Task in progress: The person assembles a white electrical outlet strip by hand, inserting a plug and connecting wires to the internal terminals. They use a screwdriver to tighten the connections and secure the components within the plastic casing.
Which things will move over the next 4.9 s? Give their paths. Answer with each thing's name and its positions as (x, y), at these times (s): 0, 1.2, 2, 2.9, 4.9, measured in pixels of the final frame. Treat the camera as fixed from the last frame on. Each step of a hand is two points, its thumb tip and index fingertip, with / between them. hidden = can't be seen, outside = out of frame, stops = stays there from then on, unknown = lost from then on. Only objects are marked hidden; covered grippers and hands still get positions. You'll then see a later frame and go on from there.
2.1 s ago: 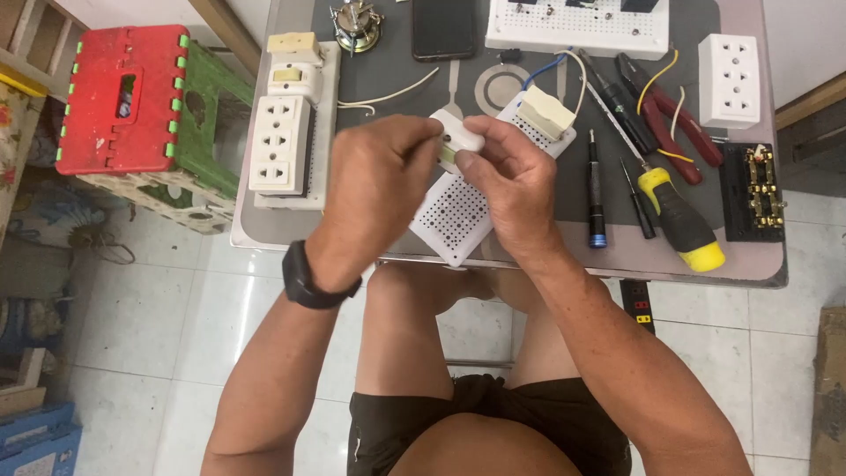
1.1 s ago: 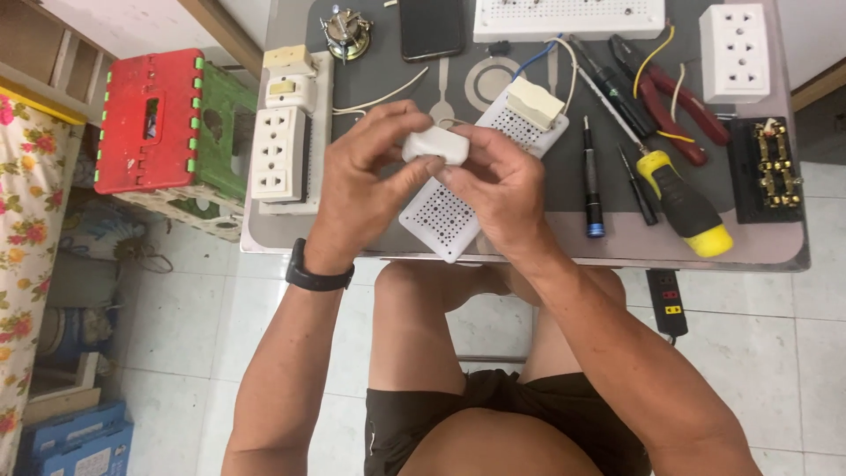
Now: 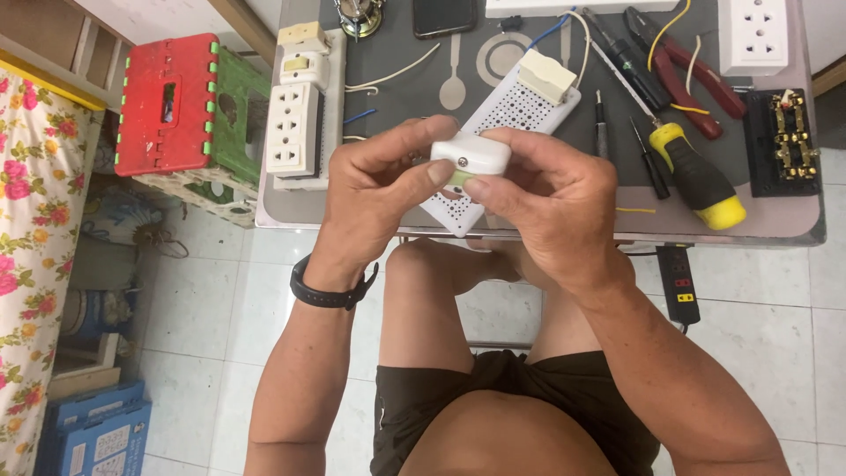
white switch with green rocker and wires: (469, 159) (514, 188) (501, 191) (528, 190) (540, 174)
left hand: (450, 170)/(450, 126) (490, 209)/(484, 135) (512, 208)/(508, 156) (501, 221)/(499, 176) outside
right hand: (470, 187)/(485, 137) (521, 210)/(543, 209) (527, 200)/(505, 172) (517, 227)/(515, 175) (537, 199)/(554, 173)

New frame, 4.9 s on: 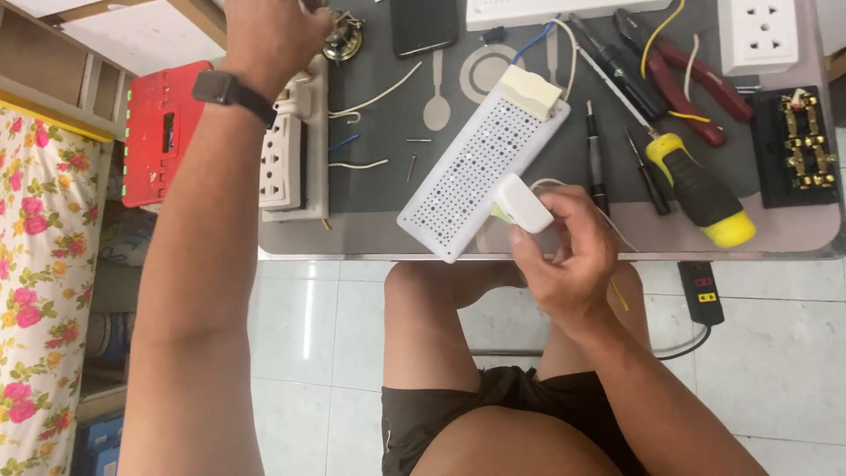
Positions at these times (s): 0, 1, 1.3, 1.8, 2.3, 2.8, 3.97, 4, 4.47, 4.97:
white switch with green rocker and wires: (521, 204) (518, 193) (517, 194) (512, 194) (513, 194) (571, 241) (700, 24) (690, 22) stops
white perforated mounting board: (484, 165) (484, 165) (484, 165) (484, 165) (484, 165) (484, 165) (484, 165) (484, 165) (469, 169) (468, 201)
cream fuse holder base with blue and white wires: (527, 99) (527, 99) (527, 99) (527, 99) (527, 99) (527, 99) (527, 99) (527, 99) (495, 101) (484, 102)
cream fuse cover: (531, 87) (531, 87) (531, 87) (531, 87) (531, 87) (531, 87) (531, 87) (531, 87) (500, 90) (485, 94)
small metal screw: (418, 140) (433, 161) (438, 168) (443, 177) (403, 150) hidden hidden hidden hidden hidden
left hand: (309, 8)/(309, 12) (410, 131)/(428, 126) (438, 167)/(446, 160) (445, 180)/(443, 186) (403, 163)/(398, 172) (398, 153)/(396, 160) (552, 44)/(527, 65) (515, 67)/(502, 78) (474, 227)/(443, 185) (488, 124)/(479, 90)
right hand: (519, 229)/(535, 203) (515, 217)/(526, 197) (512, 217)/(525, 198) (509, 219)/(521, 198) (508, 218)/(522, 198) (573, 273)/(618, 229) (722, 27)/(735, 32) (729, 26)/(746, 31) (845, 357)/outside (502, 246)/(495, 212)

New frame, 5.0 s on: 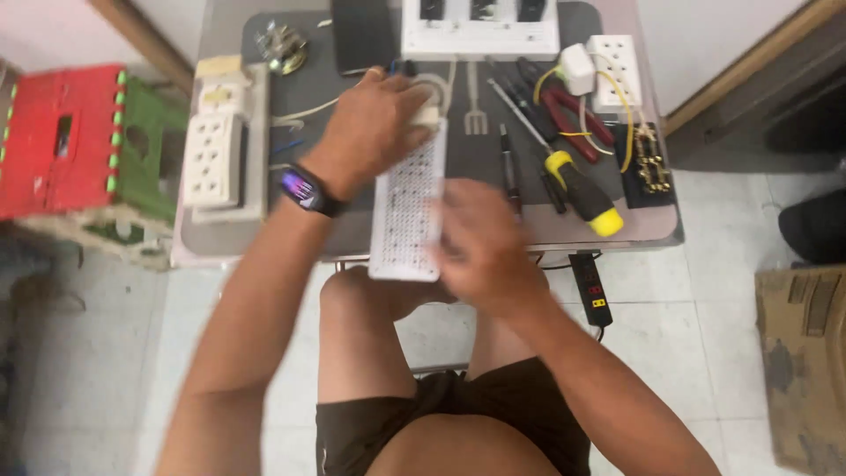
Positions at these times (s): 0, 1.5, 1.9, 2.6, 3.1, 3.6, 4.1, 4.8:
white perforated mounting board: (408, 196) (414, 197) (414, 202) (438, 229) (441, 232) (444, 247) stops
cream fuse holder base with blue and white wires: (418, 116) (409, 123) (402, 126) (435, 168) (439, 171) (429, 175) stops
cream fuse cover: (419, 108) (570, 89) stops
small black screwdriver: (553, 190) (553, 190) (549, 196) (463, 145) (463, 153) hidden hidden hidden
left hand: (423, 132)/(416, 103) (425, 149)/(428, 114) (429, 213)/(394, 151) (422, 172)/(420, 153) (427, 174)/(422, 155) (427, 181)/(420, 157) (424, 182)/(422, 164) (423, 187)/(420, 166)
right hand: (441, 233)/(434, 202) (542, 214)/(559, 196) (549, 209)/(561, 213) (470, 131)/(473, 139) (453, 140)/(458, 152) (430, 131)/(443, 145) (428, 138)/(420, 132) (427, 146)/(408, 134)

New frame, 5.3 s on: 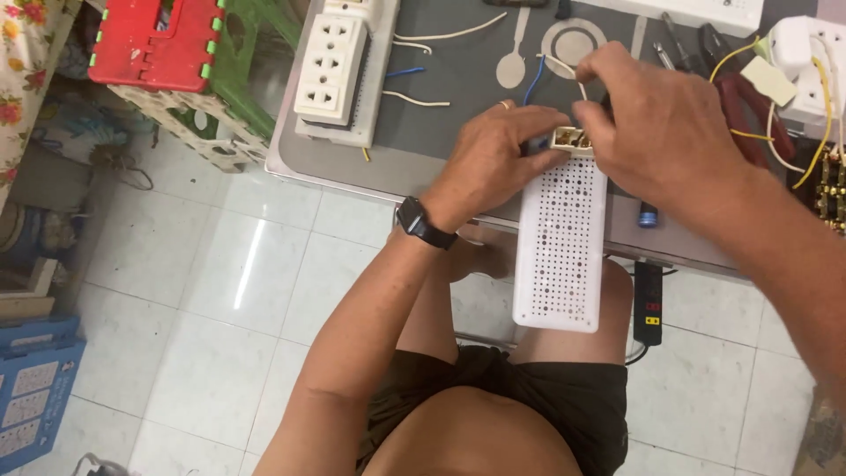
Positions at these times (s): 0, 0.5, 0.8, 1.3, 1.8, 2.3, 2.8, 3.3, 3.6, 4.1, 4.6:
small black screwdriver: hidden (575, 104) (596, 97) hidden hidden hidden hidden hidden hidden hidden (620, 117)
left hand: (565, 152)/(572, 130) (559, 155)/(585, 105) (559, 153)/(587, 117) (560, 149)/(573, 136) (566, 152)/(582, 130) (559, 153)/(580, 121) (560, 152)/(582, 123) (559, 152)/(574, 130) (561, 151)/(577, 125) (566, 151)/(581, 122) (561, 144)/(574, 112)
right hand: (588, 105)/(591, 77) (578, 92)/(588, 73) (589, 94)/(594, 76) (595, 107)/(576, 87) (599, 104)/(586, 77) (594, 88)/(602, 80) (600, 92)/(591, 83) (599, 116)/(583, 81) (605, 113)/(582, 75) (603, 92)/(604, 84) (614, 112)/(594, 76)

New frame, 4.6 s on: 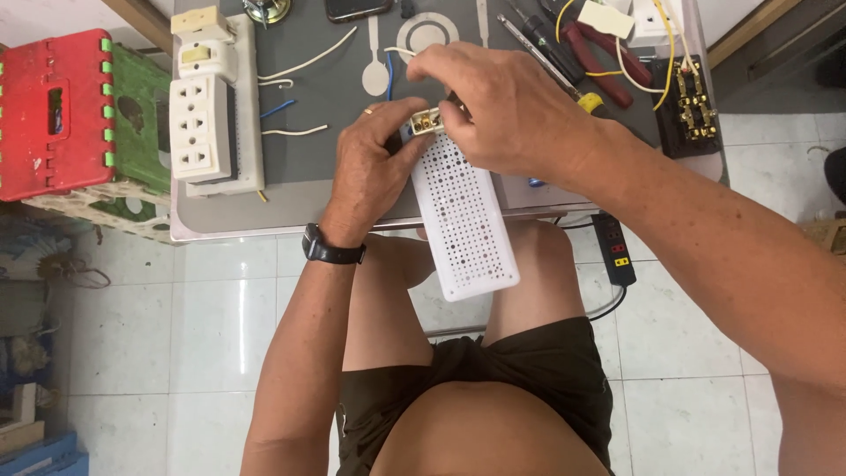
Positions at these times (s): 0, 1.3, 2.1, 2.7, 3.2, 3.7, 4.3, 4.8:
white perforated mounting board: (460, 204) (434, 166) (452, 158) (446, 166) (449, 173) (458, 154) (426, 143) (705, 10)
cream fuse holder base with blue and white wires: (431, 120) outside (616, 24) outside outside (610, 38) stops
small black screwdriver: (456, 103) hidden hidden (445, 181) hidden hidden (567, 304) (544, 309)
left hand: (429, 138)/(428, 107) (412, 12)/outside (639, 47)/(661, 43) (658, 7)/(674, 14) outside unknown
right hand: (449, 100)/(419, 73) (410, 224)/(421, 180) (446, 227)/(453, 200) (431, 229)/(442, 195) (433, 217)/(434, 169) (459, 195)/(455, 180) (562, 323)/(554, 300) (536, 318)/(530, 309)

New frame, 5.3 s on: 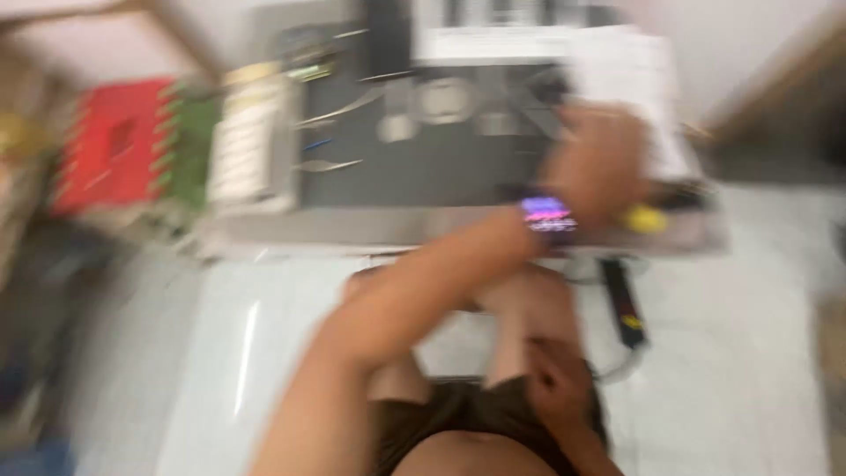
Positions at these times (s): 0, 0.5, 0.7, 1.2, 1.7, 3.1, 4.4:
small black screwdriver: (546, 341) (548, 340) (555, 343) (552, 366) (565, 360) (430, 152) hidden
outlet board with sockets, switch and fuse: (255, 140) (255, 140) (268, 138) (227, 145) (429, 167) (425, 167) (434, 181)
left hand: (664, 176)/(629, 131) (360, 144)/(297, 109) (281, 157)/(234, 132) (212, 177)/(165, 134) (481, 212)/(420, 165) (432, 243)/(403, 145) (431, 246)/(416, 144)
right hand: (535, 357)/(531, 345) (540, 343)/(534, 337) (549, 343)/(541, 330) (543, 354)/(540, 329) (571, 358)/(563, 355) (437, 130)/(427, 120) (420, 130)/(398, 114)

